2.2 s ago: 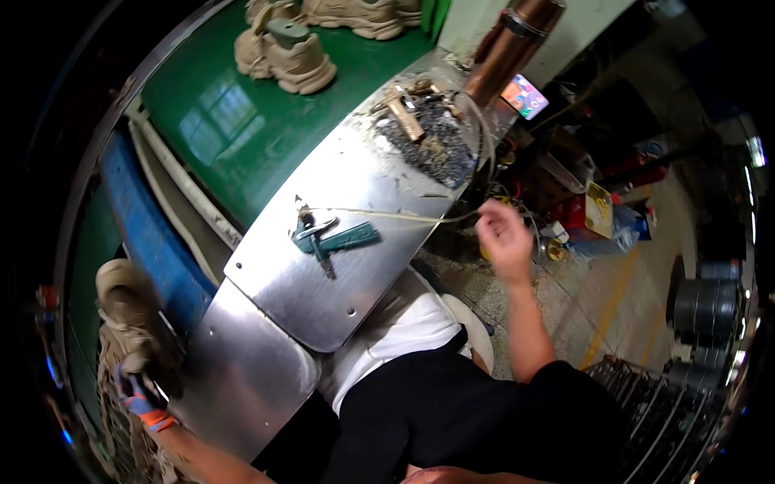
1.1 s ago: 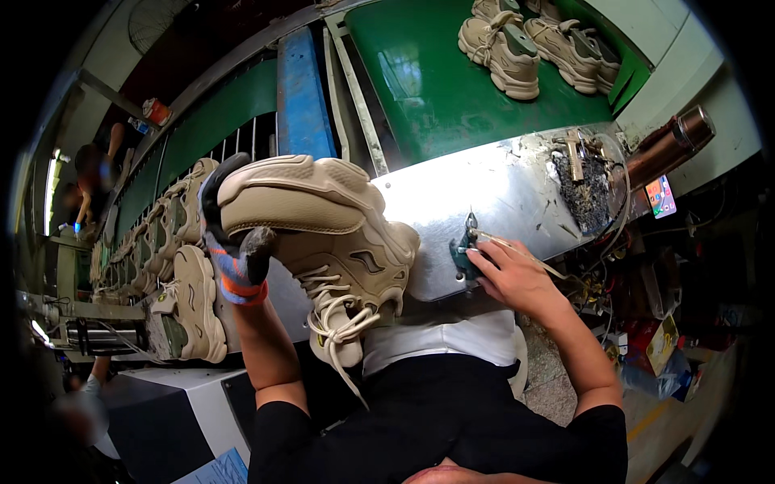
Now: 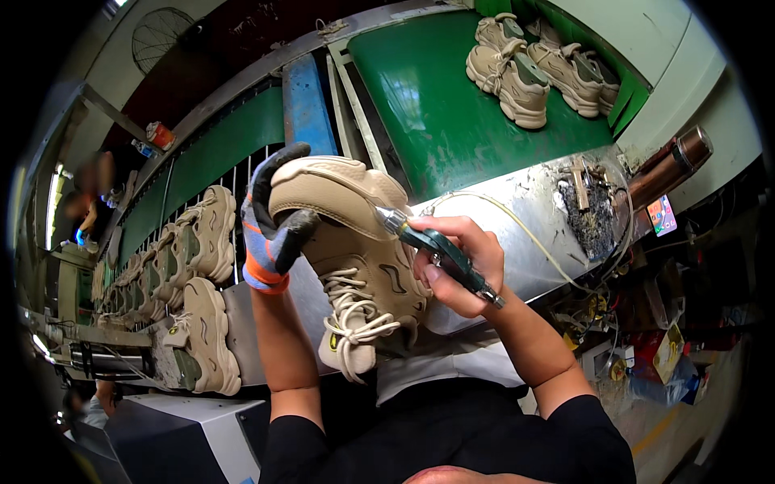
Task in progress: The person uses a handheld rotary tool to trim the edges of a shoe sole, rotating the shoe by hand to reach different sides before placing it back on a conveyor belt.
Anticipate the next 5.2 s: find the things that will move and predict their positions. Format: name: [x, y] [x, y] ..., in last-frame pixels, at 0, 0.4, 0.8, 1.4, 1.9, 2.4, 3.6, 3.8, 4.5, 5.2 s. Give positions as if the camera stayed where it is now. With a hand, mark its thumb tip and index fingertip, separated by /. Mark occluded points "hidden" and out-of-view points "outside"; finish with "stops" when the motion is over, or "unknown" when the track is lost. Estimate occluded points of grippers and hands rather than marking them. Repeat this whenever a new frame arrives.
dark green handheld tool with hose: [438, 252] [440, 305] [436, 300] [397, 310] [424, 314] [480, 322] [545, 248] [548, 246] [587, 257] [533, 254]
beige sneaker: [354, 257] [339, 257] [313, 271] [320, 315] [344, 286] [355, 290] [398, 269] [471, 145] [501, 103] [501, 103]
beige sneaker: [212, 232] [212, 232] [212, 232] [212, 232] [212, 232] [212, 232] [212, 232] [212, 232] [231, 232] [338, 269]
left hand: [314, 221]/[293, 149] [281, 201]/[277, 163] [256, 260]/[256, 240] [292, 380]/[314, 372] [348, 347]/[395, 351] [402, 307]/[458, 324] [382, 311]/[350, 276] [469, 138]/[449, 109] [226, 202]/[206, 193] [341, 339]/[340, 308]
right hand: [431, 268]/[416, 223] [435, 315]/[426, 283] [434, 312]/[422, 284] [395, 317]/[395, 285] [418, 320]/[408, 301] [471, 330]/[462, 306] [538, 256]/[563, 217] [543, 254]/[567, 213] [565, 250]/[587, 217] [518, 273]/[526, 222]

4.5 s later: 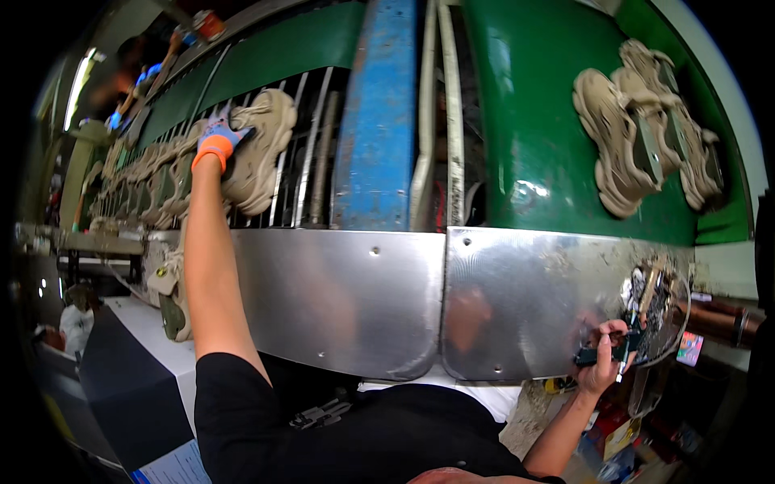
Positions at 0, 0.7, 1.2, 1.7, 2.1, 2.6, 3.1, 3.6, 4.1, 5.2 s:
dark green handheld tool with hose: [615, 351] [576, 337] [546, 384] [603, 375] [570, 394] [549, 419] [492, 366] [474, 373] [435, 346] [496, 385]
beige sneaker: [257, 151] [372, 275] [411, 314] [420, 295] [413, 337] [423, 323] [402, 270] [356, 259] [312, 265] [364, 280]
left hand: [257, 121]/[237, 103] [346, 345]/[358, 318] [507, 382]/[507, 374] [455, 327]/[495, 300] [394, 360]/[360, 215] [440, 332]/[429, 180] [386, 233]/[390, 128] [322, 223]/[326, 164] [244, 314]/[255, 289] [401, 354]/[441, 363]
right hand: [603, 339]/[637, 316] [555, 351]/[588, 300] [515, 399]/[574, 344] [598, 369]/[622, 343] [570, 392]/[577, 353] [510, 419]/[548, 384] [474, 374]/[486, 335] [461, 381]/[461, 348] [421, 350]/[425, 315] [478, 392]/[472, 363]

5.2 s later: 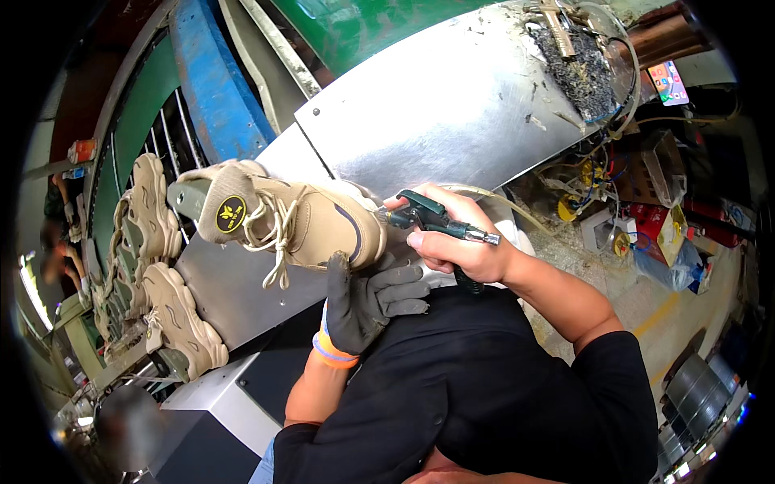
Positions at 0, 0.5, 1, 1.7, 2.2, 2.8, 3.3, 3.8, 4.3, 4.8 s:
dark green handheld tool with hose: [436, 221] [438, 240] [522, 122] [531, 125] [555, 139] [547, 113] [544, 118] [604, 124] [446, 251] [378, 154]
beige sneaker: [285, 218] [289, 212] [278, 217] outside outside stops
beige sneaker: [148, 208] [148, 208] [148, 208] [148, 208] [148, 208] [163, 193] [308, 176] [265, 218] [260, 206] [245, 163]
left hand: [328, 254]/[394, 242] [342, 198]/[430, 199] [189, 302]/[171, 275] outside outside [143, 181]/[138, 191] [335, 268]/[331, 216] [302, 250]/[152, 167] [232, 202]/[126, 103] [142, 138]/[129, 77]
right hand: [415, 240]/[392, 214] [419, 250]/[410, 200] [513, 117]/[496, 89] [515, 140]/[513, 92] [554, 140]/[556, 114] [542, 110]/[542, 72] [539, 118]/[537, 80] [592, 117]/[600, 97] [411, 276]/[336, 161] [360, 180]/[332, 123]

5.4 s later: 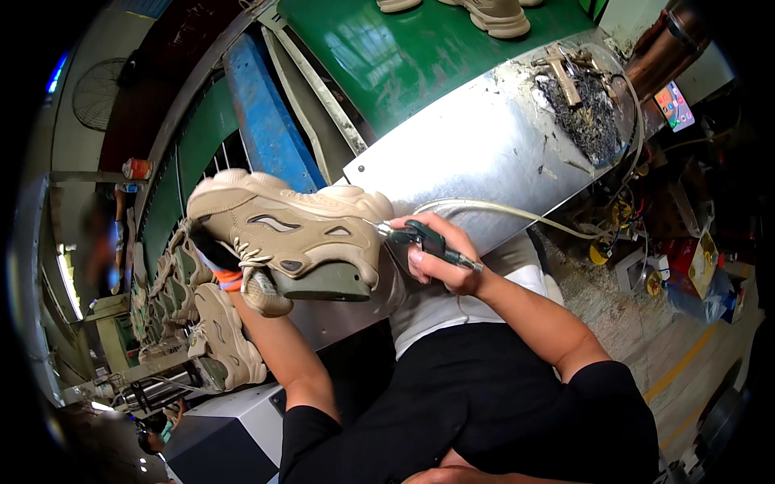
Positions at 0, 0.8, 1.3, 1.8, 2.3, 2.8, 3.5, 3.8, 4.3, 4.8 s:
dark green handheld tool with hose: [427, 242] [383, 259] [415, 263] [473, 261] [460, 269] [551, 153] [568, 150] [573, 152] [577, 147] [560, 165]
beige sneaker: [291, 236] [321, 275] [326, 252] [336, 251] [339, 245] [331, 247] [336, 14] outside stops
beige sneaker: [184, 254] [184, 254] [184, 254] [184, 254] [184, 254] [184, 254] [184, 254] [184, 254] [217, 227] [273, 279]
left hand: [195, 218]/[223, 190] [313, 354]/[342, 342] [338, 317]/[391, 310] [382, 273]/[449, 268] [411, 232]/[452, 228] [242, 327]/[213, 282] [346, 6]/[295, 6] [313, 81]/[285, 55] [200, 219]/[192, 214] [284, 306]/[271, 292]
right hand: [415, 260]/[395, 231] [368, 270]/[364, 234] [399, 275]/[387, 250] [455, 278]/[437, 250] [444, 276]/[440, 235] [536, 155]/[532, 127] [557, 151]/[556, 120] [564, 149]/[564, 119] [564, 137]/[564, 111] [537, 203]/[549, 117]

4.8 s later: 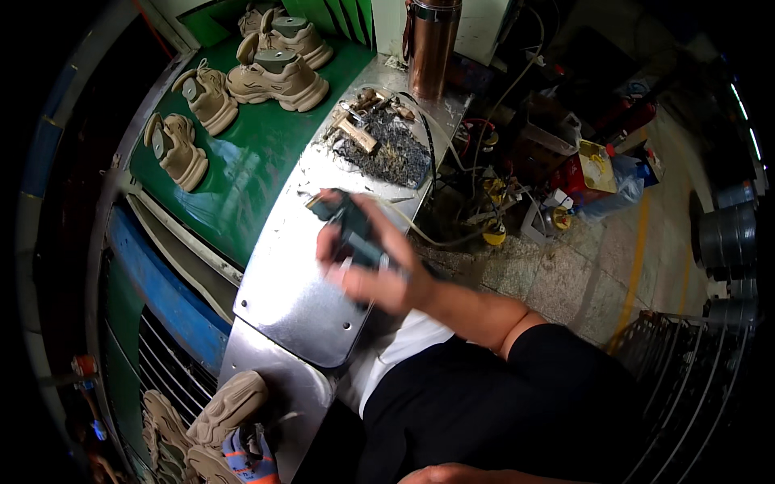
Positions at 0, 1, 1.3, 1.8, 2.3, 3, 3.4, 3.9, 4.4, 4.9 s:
dark green handheld tool with hose: [349, 230] [310, 351] [220, 388] [268, 330] [321, 337] [299, 351] [323, 345] [265, 334] [290, 314] [310, 342]
beige sneaker: [226, 417] [219, 436] [196, 447] [183, 408] [224, 383] [272, 404] [292, 403] [289, 403] [280, 389] [269, 373]
left hand: [255, 434]/[239, 428] [188, 425]/[144, 395] [184, 390]/[133, 359] [156, 374]/[125, 339] [141, 393]/[136, 360] [266, 466]/[270, 449] [300, 466]/[300, 450] [292, 461]/[296, 444] [300, 451]/[309, 429] [301, 423]/[328, 396]
right hand: [342, 273]/[326, 195] [314, 367]/[263, 344] [225, 397]/[172, 387] [268, 348]/[236, 330] [318, 352]/[292, 341] [291, 361]/[272, 341] [318, 355]/[289, 333] [277, 335]/[232, 330] [285, 330]/[264, 318] [308, 355]/[285, 343]

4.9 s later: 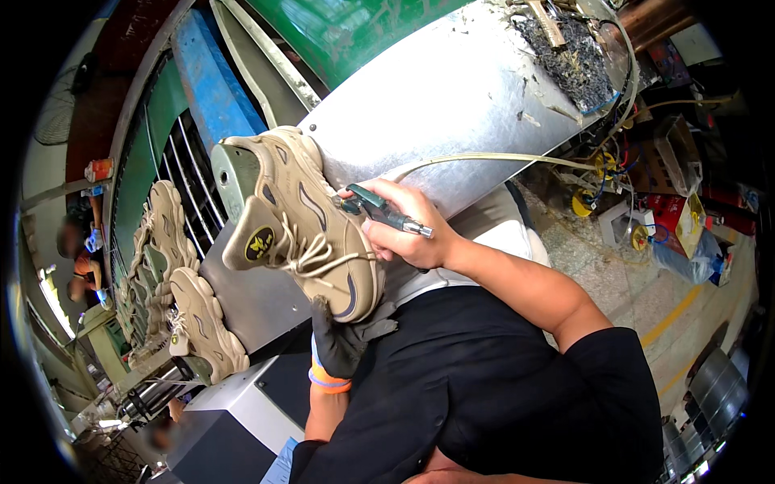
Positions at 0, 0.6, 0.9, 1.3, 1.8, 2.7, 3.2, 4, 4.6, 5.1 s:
dark green handheld tool with hose: [379, 211] [352, 144] [351, 153] [407, 223] [486, 237] [552, 96] [547, 100] [575, 122] [573, 99] [568, 92]
beige sneaker: [303, 224] [297, 214] [296, 214] [296, 214] [323, 216] [324, 214] [346, 43] outside stops
beige sneaker: [168, 225] [168, 225] [168, 225] [168, 225] [168, 225] [168, 225] [168, 225] [168, 225] [167, 181] [262, 241]
left hand: [312, 298]/[356, 276] [308, 296]/[341, 277] [309, 297]/[339, 278] [309, 290]/[346, 268] [370, 247]/[431, 238] [274, 308]/[234, 270] [321, 90]/[274, 56] outside [176, 192]/[172, 200] [388, 217]/[378, 175]
right hand: [369, 225]/[345, 197] [336, 160]/[318, 142] [334, 171]/[316, 153] [394, 241]/[368, 211] [468, 253]/[444, 220] [538, 98]/[530, 69] [536, 101]/[529, 68] [567, 109]/[571, 75] [563, 88]/[561, 51] [560, 87]/[557, 49]

